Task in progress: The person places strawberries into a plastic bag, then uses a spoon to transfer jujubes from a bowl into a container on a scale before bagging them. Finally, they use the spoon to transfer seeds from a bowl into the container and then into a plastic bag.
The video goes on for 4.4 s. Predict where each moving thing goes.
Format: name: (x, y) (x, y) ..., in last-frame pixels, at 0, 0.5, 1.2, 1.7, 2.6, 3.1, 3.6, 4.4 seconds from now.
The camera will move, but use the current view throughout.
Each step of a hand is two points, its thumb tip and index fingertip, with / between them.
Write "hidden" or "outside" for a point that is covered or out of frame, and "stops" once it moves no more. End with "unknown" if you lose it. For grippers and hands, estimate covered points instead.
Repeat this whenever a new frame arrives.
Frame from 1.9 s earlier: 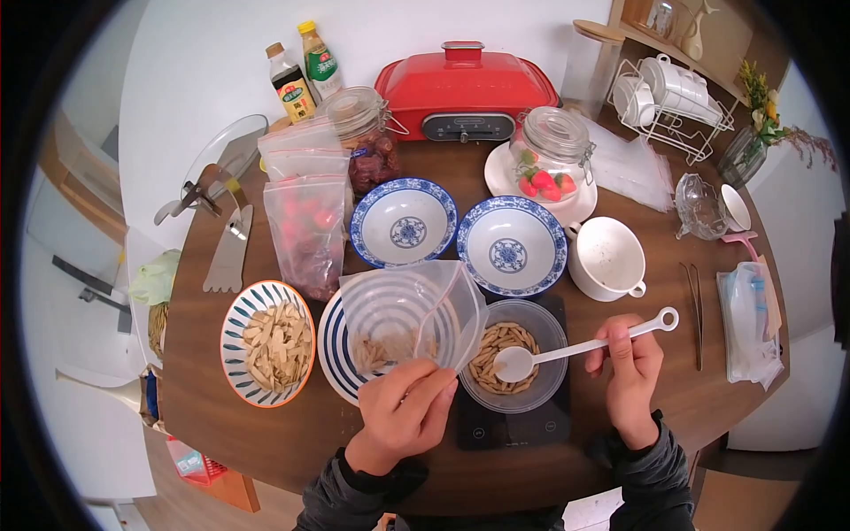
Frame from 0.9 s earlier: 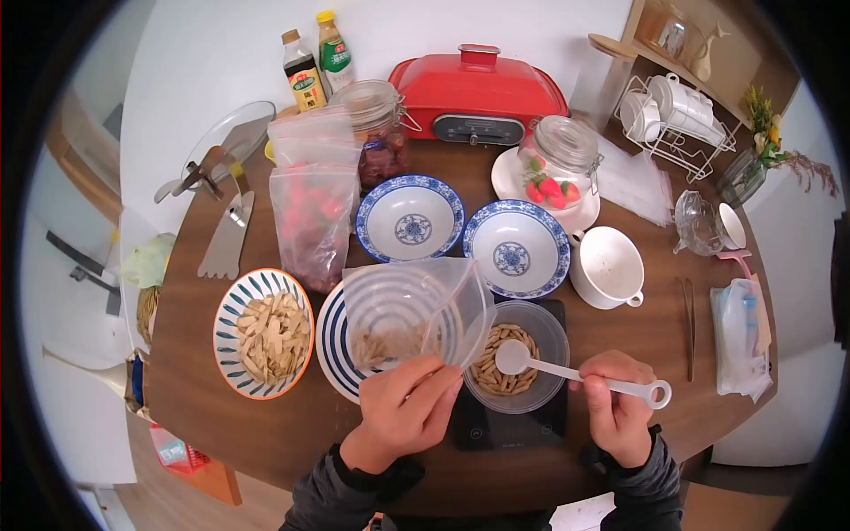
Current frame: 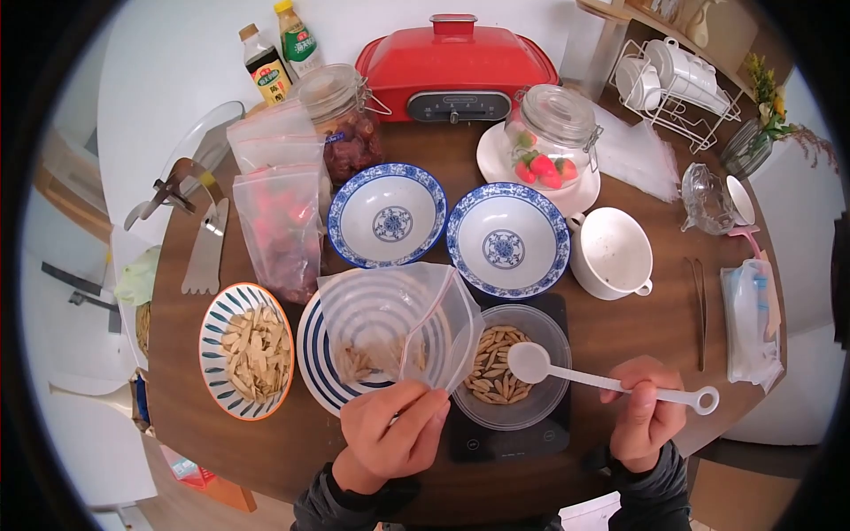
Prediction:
clear zip bag with seeds: (401, 325) (401, 326) (424, 340) (419, 328) (411, 331) (366, 343) (347, 352) (376, 324)
white long-handled spoon: (611, 384) (640, 358) (639, 359) (604, 363) (577, 361) (575, 349) (567, 356) (563, 364)
left hand: (438, 403)/(441, 391) (437, 401)/(440, 391) (435, 406)/(442, 403) (416, 394)/(419, 385) (433, 396)/(434, 391) (437, 403)/(432, 398) (431, 413)/(420, 408) (440, 396)/(439, 386)
right hand: (643, 380)/(622, 388) (698, 373)/(677, 365) (673, 367)/(653, 354) (620, 357)/(600, 352) (602, 360)/(585, 351) (612, 347)/(595, 338) (602, 353)/(586, 349) (604, 366)/(590, 353)

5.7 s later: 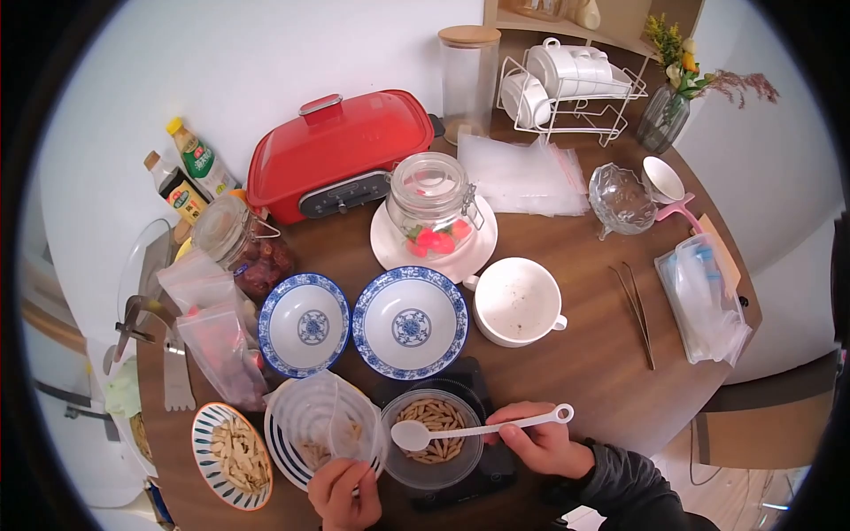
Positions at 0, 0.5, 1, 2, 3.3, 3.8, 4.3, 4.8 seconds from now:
clear zip bag with seeds: (332, 422) (334, 422) (330, 423) (329, 421) (319, 428) (312, 434) stops
white long-handled spoon: (481, 430) (480, 428) (520, 420) (506, 382) (532, 329) stops
right hand: (500, 430)/(487, 423) (501, 429)/(490, 420) (552, 422)/(540, 412) (529, 410)/(517, 388) (574, 378)/(571, 356) (425, 492)/(400, 432) (439, 484)/(421, 424) (445, 492)/(420, 432)

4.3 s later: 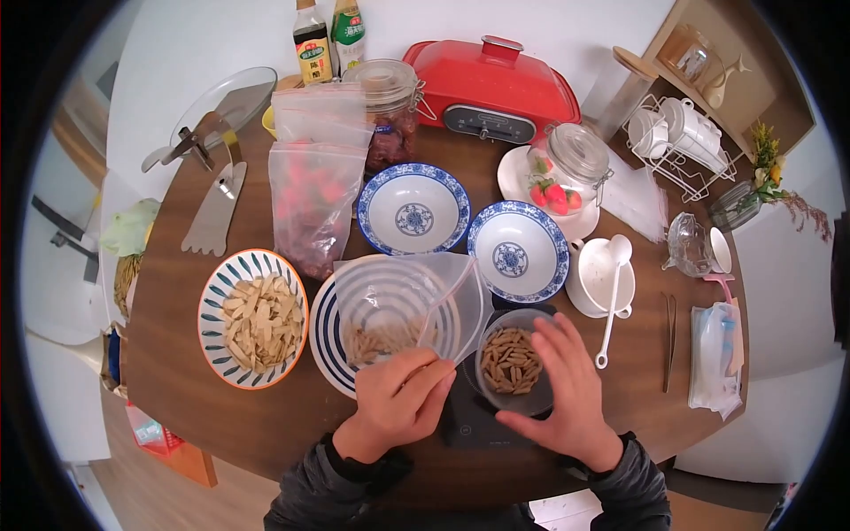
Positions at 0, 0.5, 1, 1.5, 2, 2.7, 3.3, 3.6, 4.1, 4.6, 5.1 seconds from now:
clear round plastic container: (521, 360) (518, 373) (523, 368) (537, 384) (520, 382) (519, 373) (544, 380) (553, 386) (490, 408) (512, 402) (555, 391)
handful of tan seeds: (510, 361) (506, 373) (512, 367) (524, 377) (508, 378) (507, 371) (526, 375) (524, 375) (446, 398) (489, 401) (484, 377)
right hand: (503, 412)/(534, 335) (503, 423)/(528, 343) (500, 420)/(539, 340) (517, 437)/(583, 359) (505, 433)/(543, 357) (502, 426)/(541, 345) (521, 434)/(589, 355) (524, 451)/(619, 362) (507, 496)/(571, 373) (562, 354)/(516, 333) (548, 345)/(520, 328)

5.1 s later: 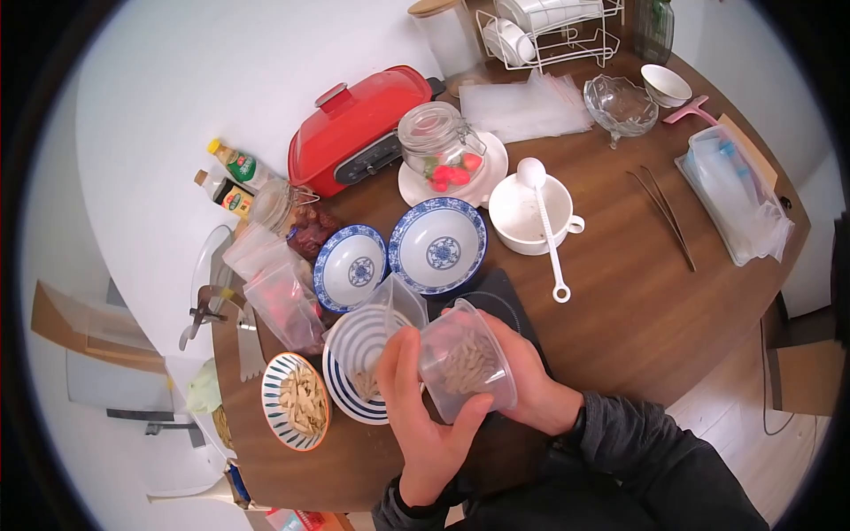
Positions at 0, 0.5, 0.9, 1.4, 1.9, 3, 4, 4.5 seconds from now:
clear zip bag with seeds: (380, 327) (380, 327) (380, 327) (380, 327) (380, 327) (380, 327) (368, 328) (398, 323)
clear round plastic container: (466, 361) (491, 347) (484, 337) (462, 386) (465, 408) (440, 356) stops
handful of tan seeds: (470, 362) (477, 350) (481, 343) (494, 341) (509, 334) (507, 313) (459, 283) (433, 276)
left hand: (494, 395)/(408, 335) (522, 395)/(446, 323) (508, 386)/(432, 315) (476, 455)/(385, 374) (496, 453)/(419, 398) (482, 386)/(434, 354) (379, 391)/(382, 383) (412, 396)/(428, 375)
right hand: (479, 315)/(446, 314) (485, 315)/(461, 319) (487, 311)/(465, 318) (497, 299)/(473, 305) (514, 292)/(490, 298) (509, 265)/(476, 266) (450, 235)/(427, 239) (440, 214)/(402, 224)

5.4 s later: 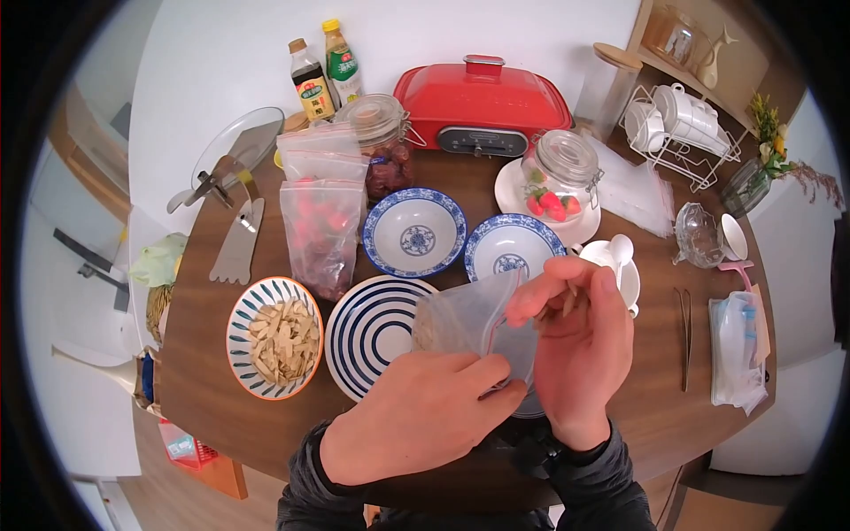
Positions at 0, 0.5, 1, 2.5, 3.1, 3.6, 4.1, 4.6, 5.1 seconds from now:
clear zip bag with seeds: (474, 323) (473, 322) (465, 305) (462, 322) (462, 320) (461, 319) (448, 316) (439, 319) (434, 321)
handful of tan seeds: (563, 305) hidden hidden (418, 349) (416, 341) (414, 343) (410, 336) (411, 328) (412, 328)
single tan seed: hidden hidden hidden hidden (530, 405) (567, 413) (538, 414) (589, 383) (582, 371)
left hand: (483, 407)/(513, 394) (479, 404)/(510, 389) (454, 382)/(471, 370) (519, 421)/(535, 399) (511, 412)/(519, 401) (499, 394)/(521, 376) (476, 375)/(484, 358) (449, 374)/(451, 370) (442, 378)/(446, 371)
right hand: (610, 272)/(545, 270) (618, 280)/(527, 288) (570, 298)/(538, 259) (561, 418)/(524, 422) (536, 412)/(528, 388) (568, 423)/(569, 410) (548, 421)/(546, 408) (595, 387)/(598, 378) (588, 376)/(591, 370)

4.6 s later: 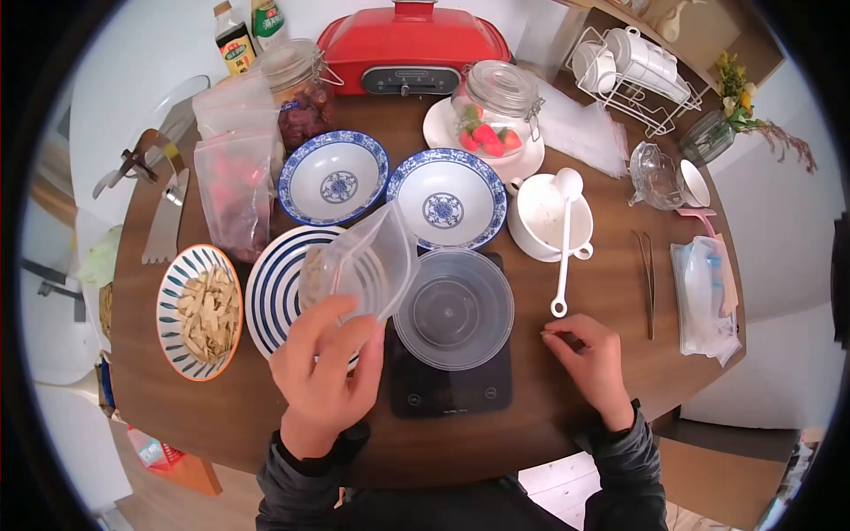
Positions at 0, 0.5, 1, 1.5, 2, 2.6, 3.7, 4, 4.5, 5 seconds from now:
clear zip bag with seeds: (360, 268) (357, 269) (364, 269) (365, 270) (363, 268) (354, 271) (301, 397) (320, 500) (323, 484) (302, 496)
handful of tan seeds: (317, 277) (319, 277) (326, 277) (327, 276) (327, 273) (311, 279) (273, 425) (324, 501) hidden hidden
left hand: (368, 329)/(367, 324) (362, 334)/(361, 325) (364, 337)/(367, 327) (364, 339)/(364, 329) (365, 336)/(366, 325) (365, 337)/(366, 328) (259, 454)/(251, 459) (271, 507)/(257, 509) (283, 472)/(269, 469) (293, 493)/(282, 487)
right hand: (550, 337)/(553, 327) (540, 325)/(543, 317) (545, 325)/(550, 320) (551, 329)/(556, 326) (547, 335)/(553, 335) (565, 353)/(573, 351) (440, 394)/(446, 318) (403, 484)/(395, 474) (391, 493)/(393, 492) (338, 522)/(324, 516)

